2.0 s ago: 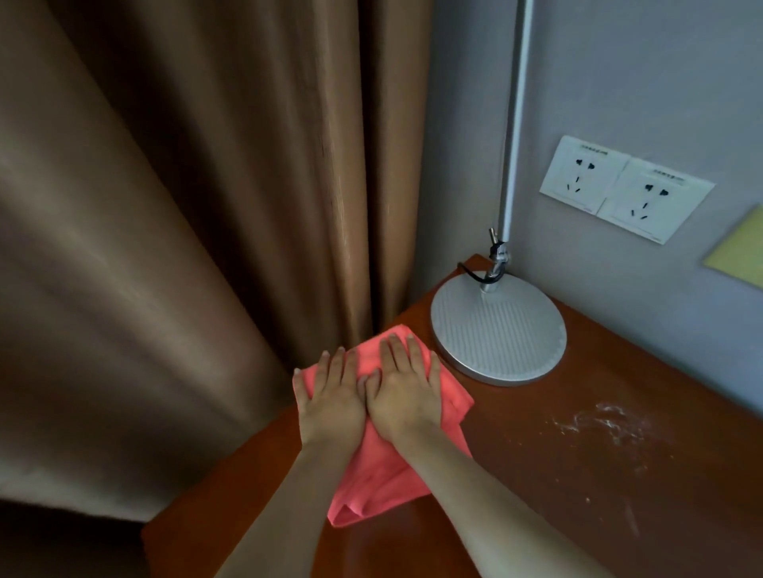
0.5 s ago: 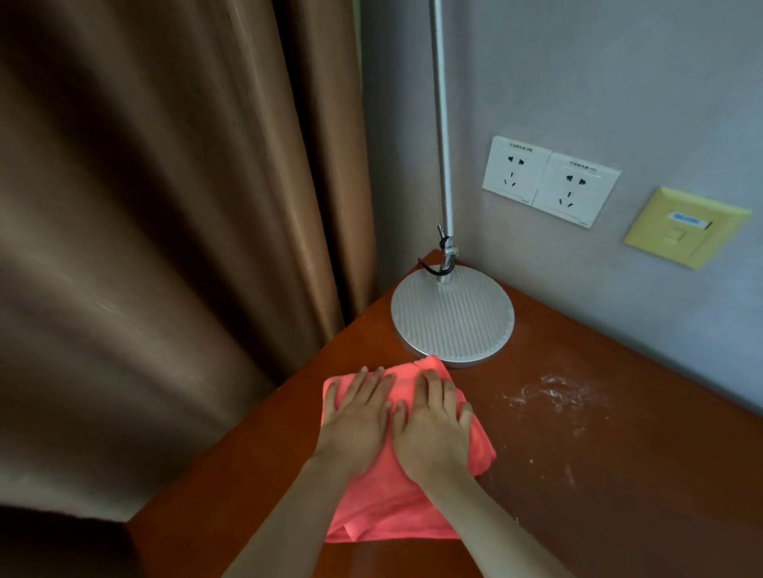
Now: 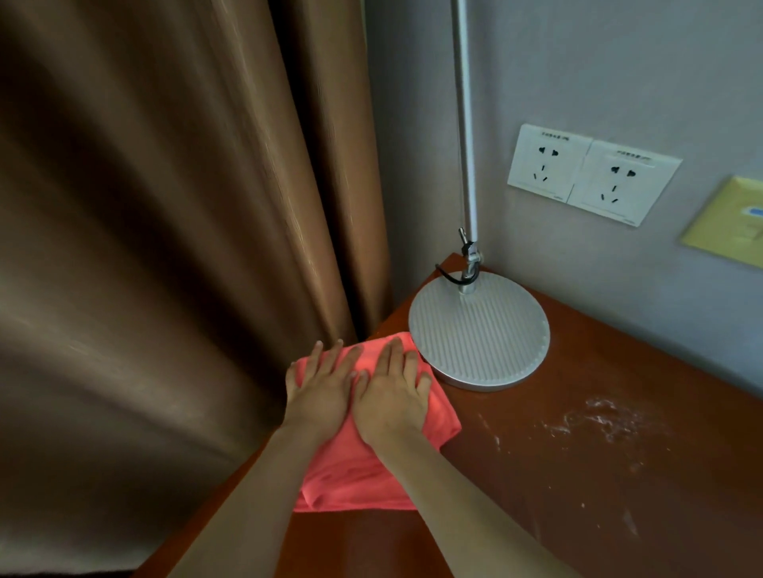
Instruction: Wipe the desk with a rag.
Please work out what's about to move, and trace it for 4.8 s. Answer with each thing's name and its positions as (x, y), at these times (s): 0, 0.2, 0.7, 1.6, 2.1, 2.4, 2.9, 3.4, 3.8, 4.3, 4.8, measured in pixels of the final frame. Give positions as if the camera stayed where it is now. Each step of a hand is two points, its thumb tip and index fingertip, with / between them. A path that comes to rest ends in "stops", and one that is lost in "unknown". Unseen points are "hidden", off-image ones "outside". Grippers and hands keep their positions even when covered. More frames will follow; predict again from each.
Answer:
pink rag: (370, 425) (362, 406) (374, 452) (359, 418) (372, 419) (401, 458) outside outside (404, 548) (338, 462) (315, 558)
left hand: (353, 368)/(359, 340) (352, 349)/(360, 327) (371, 393)/(382, 362) (346, 361)/(345, 337) (360, 369)/(356, 339) (386, 406)/(382, 370) (460, 568)/(444, 505) outside (373, 482)/(374, 438) (302, 423)/(296, 389) (264, 531)/(251, 485)
right hand: (364, 367)/(391, 335) (359, 350)/(393, 324) (377, 393)/(413, 364) (352, 355)/(380, 324) (367, 366)/(391, 332) (398, 405)/(421, 366) (475, 549)/(490, 484) outside/(503, 549) (389, 471)/(415, 423) (315, 404)/(331, 366) (284, 502)/(290, 444)

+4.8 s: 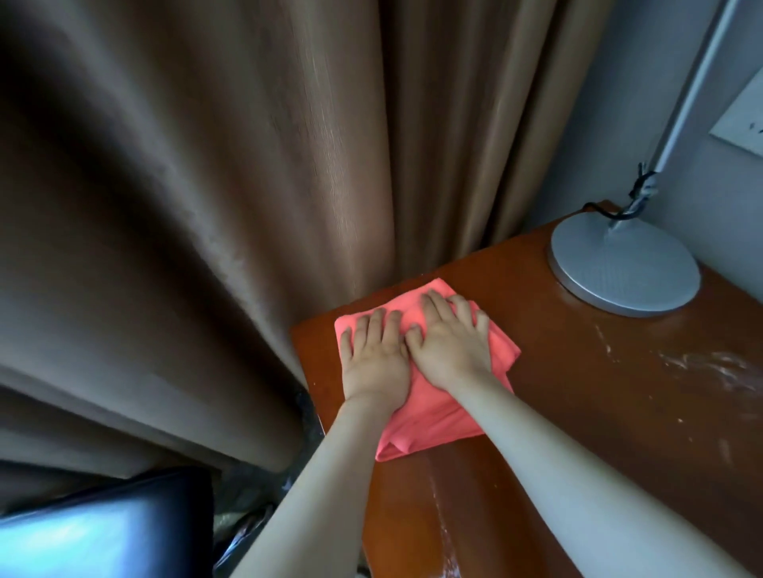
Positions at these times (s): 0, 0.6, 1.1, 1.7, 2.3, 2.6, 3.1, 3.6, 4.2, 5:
pink rag: (423, 369) (431, 471) (402, 387) (396, 353) (417, 456) outside outside (503, 472) (508, 359) (570, 412)
left hand: (398, 331)/(391, 302) (399, 417)/(393, 376) (378, 338)/(377, 314) (374, 308)/(374, 287) (391, 412)/(378, 377) (453, 539)/(429, 483) outside/(487, 538) (479, 416)/(463, 381) (497, 316)/(484, 290) (560, 354)/(552, 323)
right hand: (413, 322)/(424, 289) (420, 399)/(430, 359) (398, 329)/(414, 301) (392, 300)/(407, 278) (406, 397)/(411, 359) (468, 515)/(463, 458) (529, 577)/(525, 508) (490, 395)/(493, 362) (510, 300)/(512, 278) (578, 345)/(587, 319)

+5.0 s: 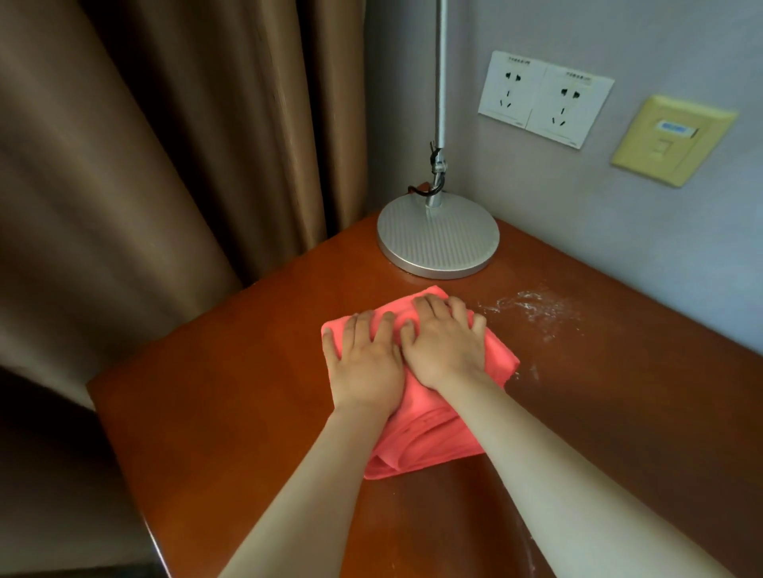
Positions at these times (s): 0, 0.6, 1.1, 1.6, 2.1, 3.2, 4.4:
pink rag: (415, 381) (348, 326) (359, 336) (407, 370) (459, 421) (494, 342) (600, 493)
left hand: (391, 329)/(384, 301) (328, 277)/(330, 258) (339, 282)/(345, 261) (387, 317)/(391, 288) (437, 360)/(440, 325) (479, 290)/(468, 264) (582, 429)/(568, 383)
right hand: (408, 315)/(415, 290) (343, 265)/(366, 249) (360, 271)/(383, 261) (410, 303)/(434, 288) (461, 348)/(486, 325) (504, 281)/(512, 268) (622, 419)/(621, 398)

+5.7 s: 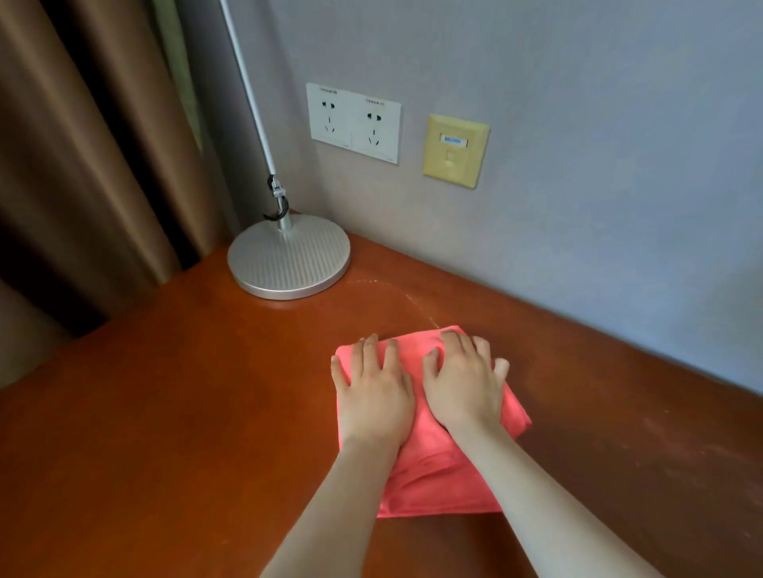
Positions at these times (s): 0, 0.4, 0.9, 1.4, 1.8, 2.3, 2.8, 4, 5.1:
pink rag: (426, 423) (427, 341) (404, 358) (412, 364) (435, 323) (430, 374) (396, 542) (393, 329) (365, 407)
left hand: (395, 361)/(389, 332) (407, 286)/(411, 263) (387, 305)/(388, 300) (399, 312)/(399, 317) (429, 267)/(435, 251) (423, 314)/(432, 294) (393, 455)/(399, 410) (389, 269)/(393, 250) (366, 340)/(369, 310)
right hand: (436, 347)/(441, 337) (449, 283)/(453, 282) (410, 300)/(420, 289) (418, 310)/(438, 300) (449, 272)/(465, 273) (446, 322)/(472, 309) (424, 467)/(455, 425) (400, 276)/(420, 263) (379, 350)/(405, 326)

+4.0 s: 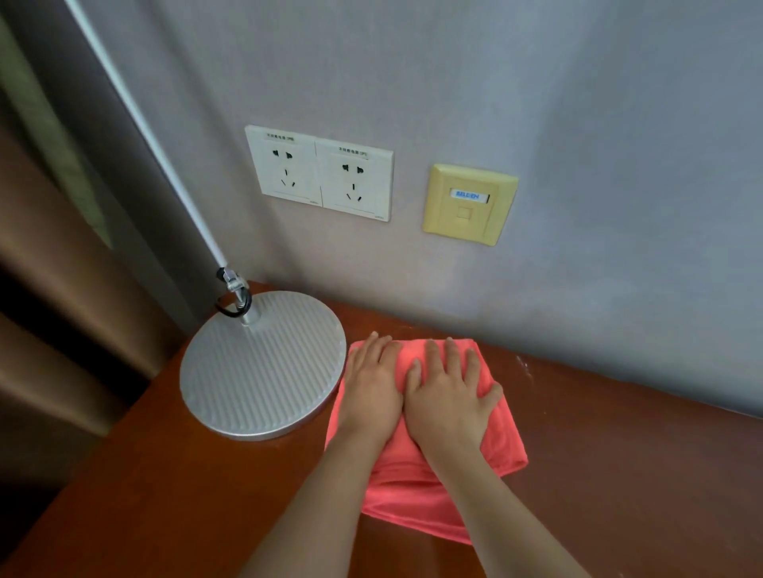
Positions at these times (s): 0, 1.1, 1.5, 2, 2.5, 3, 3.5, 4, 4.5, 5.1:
pink rag: (423, 435) outside outside (371, 540) (413, 476) (437, 420) (399, 484) outside (133, 543) outside
left hand: (401, 355)/(397, 324) (406, 484)/(396, 432) outside/(334, 515) (338, 440)/(339, 393) (386, 403)/(387, 371) (413, 348)/(412, 319) (364, 411)/(358, 375) (199, 512)/(191, 476) (57, 501)/(68, 477) (166, 558)/(161, 503)
right hand: (416, 362)/(432, 334) (429, 501)/(449, 449) outside/(395, 527) (361, 448)/(382, 404) (400, 399)/(416, 362) (430, 356)/(447, 328) (382, 415)/(395, 376) (219, 502)/(240, 438) (83, 471)/(107, 415) (198, 529)/(217, 462)

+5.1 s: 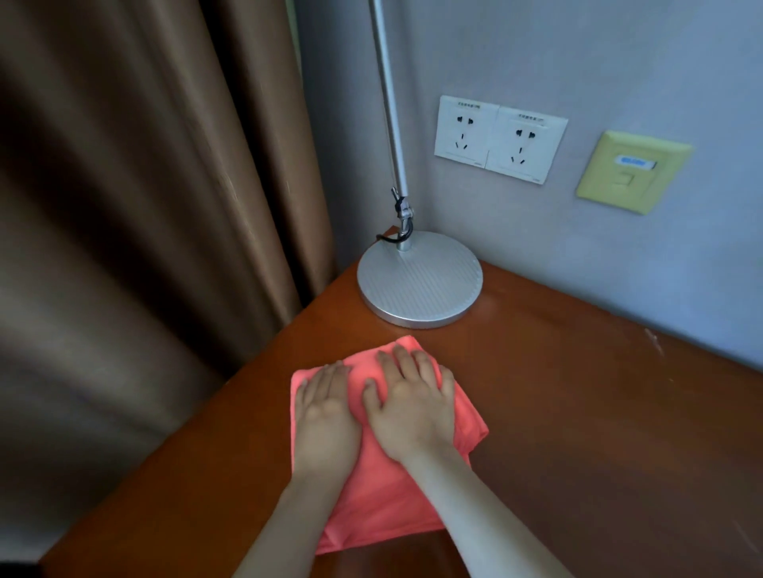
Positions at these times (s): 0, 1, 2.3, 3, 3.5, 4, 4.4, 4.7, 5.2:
pink rag: (381, 443) (608, 544) (588, 452) (573, 565) (561, 378) (562, 338) (582, 427) outside outside
left hand: (345, 389)/(342, 356) (586, 474)/(576, 449) (562, 375)/(583, 346) (544, 444)/(552, 413) (539, 304)/(549, 290) (545, 278)/(550, 263) (558, 349)/(562, 321) (606, 480)/(600, 431) (711, 527)/(685, 468)
right hand: (368, 376)/(379, 342) (606, 475)/(607, 445) (606, 393)/(633, 373) (579, 468)/(605, 434) (566, 312)/(589, 299) (569, 287)/(590, 278) (588, 366)/(610, 343) (648, 522)/(654, 486) (724, 554)/(734, 512)

